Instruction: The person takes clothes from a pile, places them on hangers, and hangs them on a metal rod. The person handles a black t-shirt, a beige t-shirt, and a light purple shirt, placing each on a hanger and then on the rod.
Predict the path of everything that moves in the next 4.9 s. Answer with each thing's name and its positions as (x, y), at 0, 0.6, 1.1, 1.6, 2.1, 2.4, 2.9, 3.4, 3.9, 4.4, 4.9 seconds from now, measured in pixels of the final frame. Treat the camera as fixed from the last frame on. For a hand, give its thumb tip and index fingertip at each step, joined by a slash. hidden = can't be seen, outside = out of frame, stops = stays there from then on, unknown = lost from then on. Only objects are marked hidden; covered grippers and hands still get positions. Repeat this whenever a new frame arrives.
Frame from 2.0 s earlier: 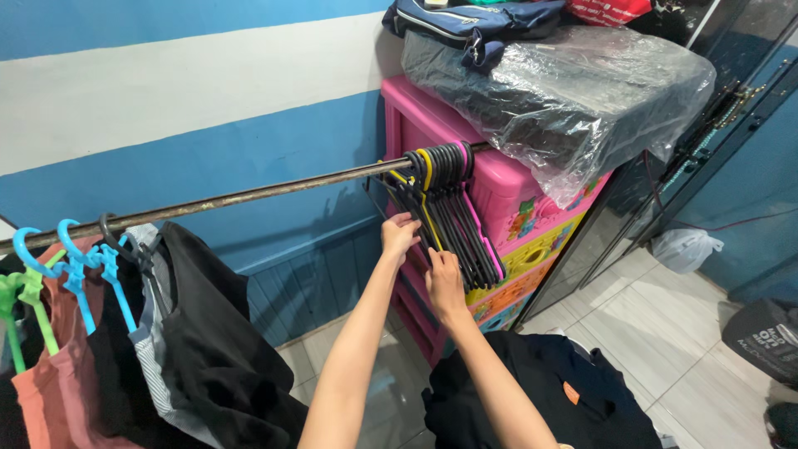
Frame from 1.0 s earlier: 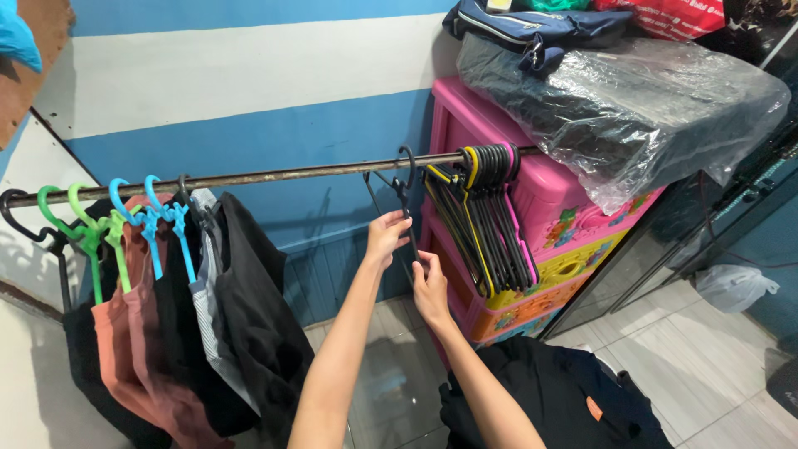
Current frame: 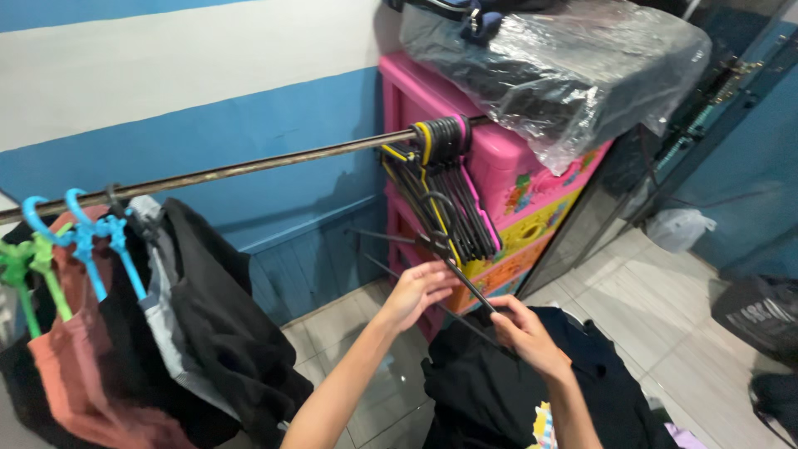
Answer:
black plastic hanger: (439, 259) (527, 330) (555, 347) (510, 327) (493, 319) (514, 313) (562, 309) (604, 321) (598, 320) (602, 318) (605, 317)
black t-shirt with small yellow print: (524, 393) (524, 393) (524, 393) (524, 393) (580, 399) (590, 399) (653, 395) outside (762, 370) (759, 381) (705, 392)
left hand: (439, 275)/(451, 265) (495, 326)/(503, 315) (493, 337)/(503, 329) (459, 328)/(467, 320) (436, 325)/(444, 317) (460, 313)/(469, 306) (508, 296)/(518, 290) (541, 306)/(551, 300) (536, 305)/(547, 299) (602, 376)/(606, 354) (566, 359)/(557, 364)
right hand: (494, 318)/(484, 307) (608, 394)/(595, 386) (635, 409)/(621, 403) (608, 369)/(604, 360) (591, 379)/(597, 376) (609, 386)/(613, 370) (637, 400)/(641, 365) (620, 359)/(633, 330) (639, 356)/(643, 350) (646, 361)/(651, 356) (649, 362)/(654, 356)

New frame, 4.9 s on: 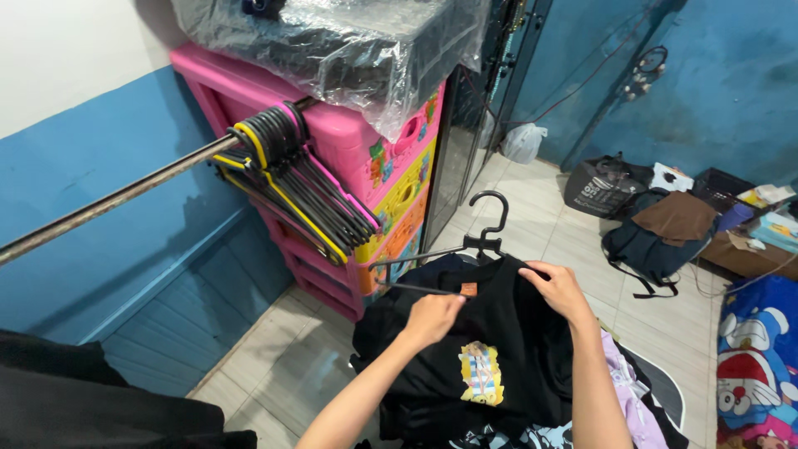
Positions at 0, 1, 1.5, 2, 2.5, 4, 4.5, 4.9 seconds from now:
black plastic hanger: (481, 248) (496, 250) (494, 264) (493, 253) (490, 251) (394, 215) (324, 188) (210, 135)
black t-shirt with small yellow print: (480, 353) (473, 351) (472, 352) (473, 354) (473, 353) (448, 339) (399, 333) (307, 330)
left hand: (462, 299)/(458, 307) (383, 302)/(396, 283) (384, 289)/(398, 269) (399, 279)/(403, 255) (409, 269)/(405, 269) (308, 288)/(282, 273) (283, 296)/(270, 285) (135, 306)/(124, 294)
right hand: (523, 272)/(526, 265) (539, 274)/(540, 266) (542, 284)/(544, 276) (536, 277)/(536, 270) (533, 272)/(534, 265) (481, 232)/(479, 220) (422, 202)/(420, 189) (334, 162)/(332, 150)

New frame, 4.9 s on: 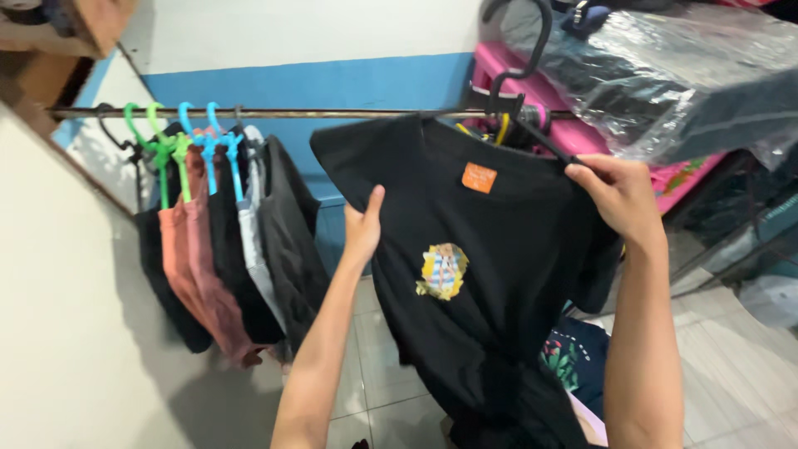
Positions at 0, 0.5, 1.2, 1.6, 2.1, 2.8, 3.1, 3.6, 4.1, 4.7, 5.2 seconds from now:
black plastic hanger: (496, 106) (427, 86) (504, 149) (521, 163) (479, 185) (425, 189) (409, 180) (411, 183) (415, 188) (417, 180) (377, 182)
black t-shirt with small yellow print: (474, 268) (409, 235) (465, 246) (480, 260) (459, 275) (418, 274) (407, 274) (404, 277) (401, 285) (394, 281) (368, 291)
left hand: (378, 189)/(374, 181) (320, 179)/(317, 173) (337, 201)/(330, 198) (333, 225)/(332, 216) (401, 186)/(395, 167) (421, 182)/(409, 185) (399, 171)/(389, 178) (401, 178)/(389, 186) (406, 179)/(392, 188) (409, 177)/(400, 167) (387, 205)/(385, 194)
right hand: (571, 169)/(574, 161) (501, 139)/(506, 130) (564, 195)/(568, 191) (580, 208)/(582, 202) (536, 222)/(540, 216) (514, 247)/(519, 227) (536, 286)/(537, 287) (561, 268)/(564, 264) (483, 255)/(485, 253) (455, 268)/(451, 243) (390, 264)/(392, 238)

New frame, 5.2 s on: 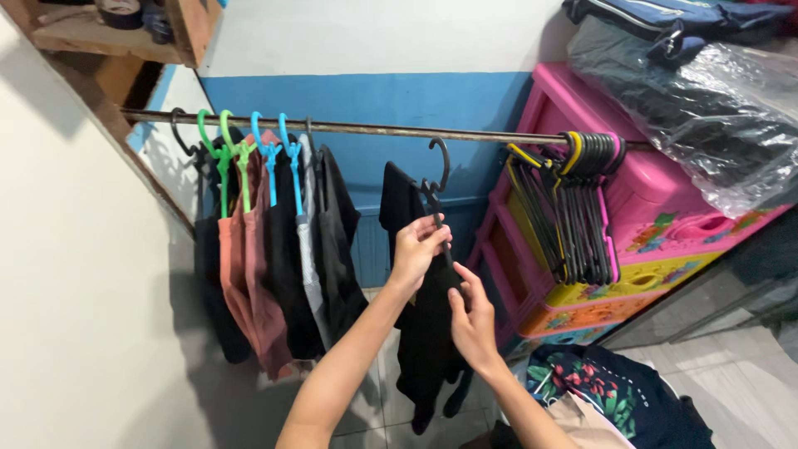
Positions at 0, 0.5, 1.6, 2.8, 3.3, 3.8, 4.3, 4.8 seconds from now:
black plastic hanger: (433, 202) (366, 165) (336, 164) (328, 167) (330, 158) (330, 158) (330, 158) hidden
black t-shirt with small yellow print: (426, 318) (367, 306) (348, 313) (341, 316) (354, 288) stops
left hand: (446, 228)/(442, 215) (379, 184)/(379, 179) (347, 185)/(347, 180) (332, 205)/(333, 193) (328, 218)/(317, 187) (414, 236)/(407, 202) (529, 297)/(533, 262) (619, 374)/(636, 340)
right hand: (451, 291)/(455, 265) (376, 241)/(382, 216) (343, 230)/(348, 210) (334, 254)/(343, 218) (326, 272)/(347, 225) (407, 272)/(443, 231) (525, 313)/(577, 285) (616, 384)/(685, 378)

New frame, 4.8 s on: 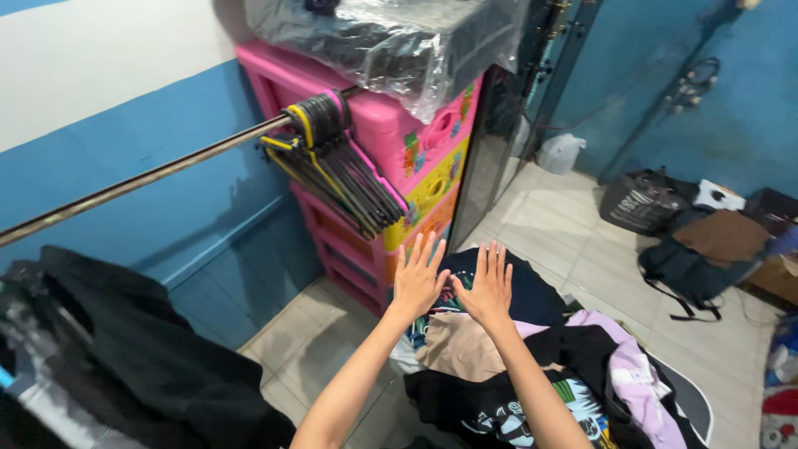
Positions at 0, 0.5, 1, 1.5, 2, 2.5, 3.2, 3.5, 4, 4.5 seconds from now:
black t-shirt with mountain camping graphic: (530, 405) (530, 405) (530, 405) (530, 405) (585, 417) (592, 407) (521, 350) (511, 349) (514, 351) (502, 340)
left hand: (448, 272)/(443, 240) (485, 296)/(485, 265) (539, 344)/(546, 312) (572, 382)/(572, 345) (564, 365)/(565, 360) (560, 320)/(561, 320) (441, 269)/(438, 263) (438, 318)/(430, 322) (475, 322)/(469, 328) (441, 283)/(436, 281)
right hand: (453, 280)/(486, 243) (495, 299)/(534, 273) (552, 347)/(598, 333) (595, 404)/(635, 398) (610, 419)/(627, 416) (663, 406)/(671, 407) (556, 287)/(564, 271) (573, 324)/(581, 321) (563, 371)/(592, 384) (589, 327)/(593, 328)

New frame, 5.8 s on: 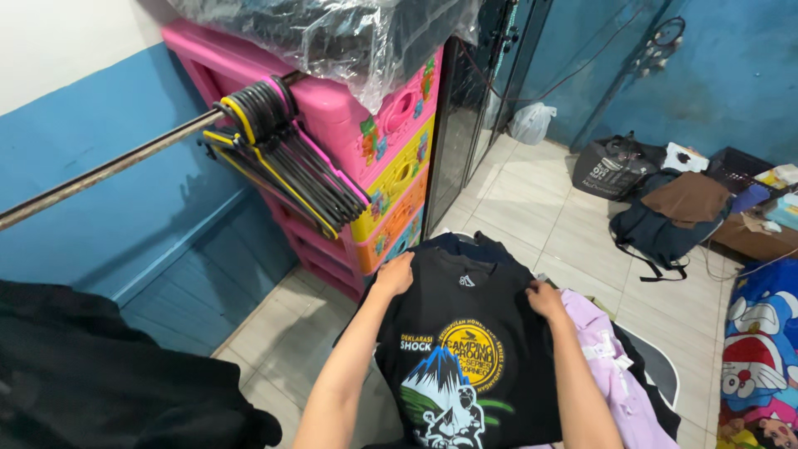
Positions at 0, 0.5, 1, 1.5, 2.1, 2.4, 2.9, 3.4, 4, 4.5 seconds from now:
black t-shirt with mountain camping graphic: (459, 362) (462, 349) (467, 347) (471, 349) (461, 355) (461, 351) (455, 344) (409, 327) stops
left hand: (411, 266)/(412, 251) (420, 258)/(419, 244) (416, 265)/(423, 250) (403, 257)/(400, 254) (401, 250)/(398, 250) (402, 254)/(400, 250) (408, 257)/(404, 236) (317, 220)/(308, 200) (277, 168)/(258, 161) (281, 166)/(271, 159)
right hand: (522, 284)/(527, 276) (517, 281)/(525, 274) (548, 276)/(540, 271) (574, 299)/(566, 296) (536, 280)/(524, 268) (532, 285)/(519, 276) (498, 260)/(499, 238) (380, 236)/(379, 205) (309, 219)/(309, 190) (313, 213)/(307, 192)

